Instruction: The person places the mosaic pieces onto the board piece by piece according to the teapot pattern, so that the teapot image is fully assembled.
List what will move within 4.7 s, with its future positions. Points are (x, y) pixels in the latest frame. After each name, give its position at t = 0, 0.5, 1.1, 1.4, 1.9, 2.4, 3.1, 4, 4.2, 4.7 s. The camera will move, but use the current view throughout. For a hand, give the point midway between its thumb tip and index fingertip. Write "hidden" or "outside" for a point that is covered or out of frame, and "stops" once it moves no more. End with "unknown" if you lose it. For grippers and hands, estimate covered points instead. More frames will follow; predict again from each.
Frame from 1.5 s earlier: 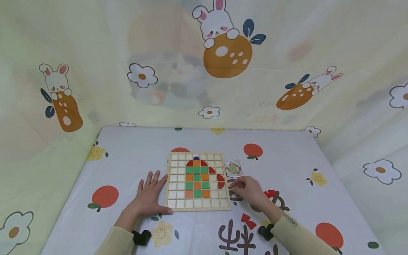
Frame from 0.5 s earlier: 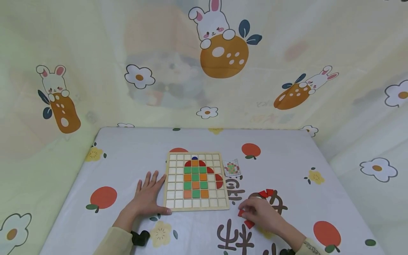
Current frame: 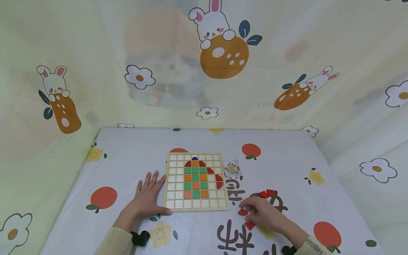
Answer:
red quarter-circle mosaic piece: (242, 212) (242, 208) (242, 203) (244, 202) (233, 193) (217, 194) (213, 194) stops
right hand: (247, 211) (246, 209) (248, 201) (249, 200) (239, 192) (224, 193) (222, 196) (220, 193) stops

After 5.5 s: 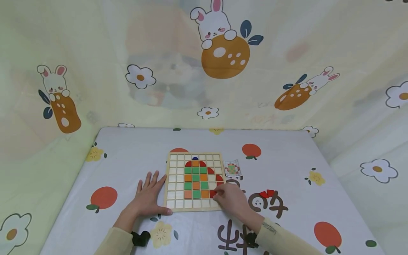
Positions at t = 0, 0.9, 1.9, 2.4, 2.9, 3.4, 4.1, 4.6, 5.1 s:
red quarter-circle mosaic piece: (249, 226) (249, 226) (249, 216) (249, 211) (243, 206) (220, 194) (189, 179) (175, 177) (173, 178)
right hand: (220, 192) (249, 211) (250, 214) (254, 208) (247, 201) (227, 191) (197, 177) (182, 174) (181, 176)

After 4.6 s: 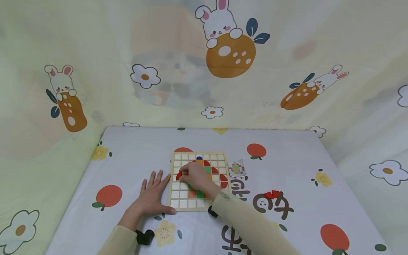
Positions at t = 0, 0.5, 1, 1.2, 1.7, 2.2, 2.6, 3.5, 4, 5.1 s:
right hand: (186, 174) (185, 175) (184, 176) (185, 175) (185, 176) (185, 176) (189, 174) (278, 181) (282, 191) (283, 191)

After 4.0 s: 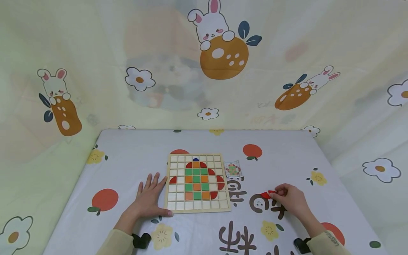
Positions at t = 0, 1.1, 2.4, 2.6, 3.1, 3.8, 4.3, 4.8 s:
red quarter-circle mosaic piece: (272, 193) (274, 192) (248, 179) (237, 176) (213, 175) (189, 178) (182, 179) (181, 180)
right hand: (278, 190) (279, 190) (253, 178) (243, 174) (218, 173) (195, 176) (187, 177) (187, 178)

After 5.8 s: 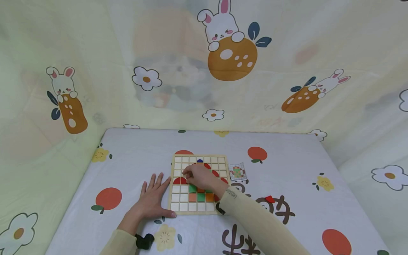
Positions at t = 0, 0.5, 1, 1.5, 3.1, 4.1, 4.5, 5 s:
red quarter-circle mosaic piece: (270, 199) (270, 199) (270, 199) (270, 199) (265, 196) (226, 186) (207, 186) (188, 188)
right hand: (191, 177) (199, 174) (237, 170) (266, 182) (271, 195) (231, 186) (214, 186) (197, 189)

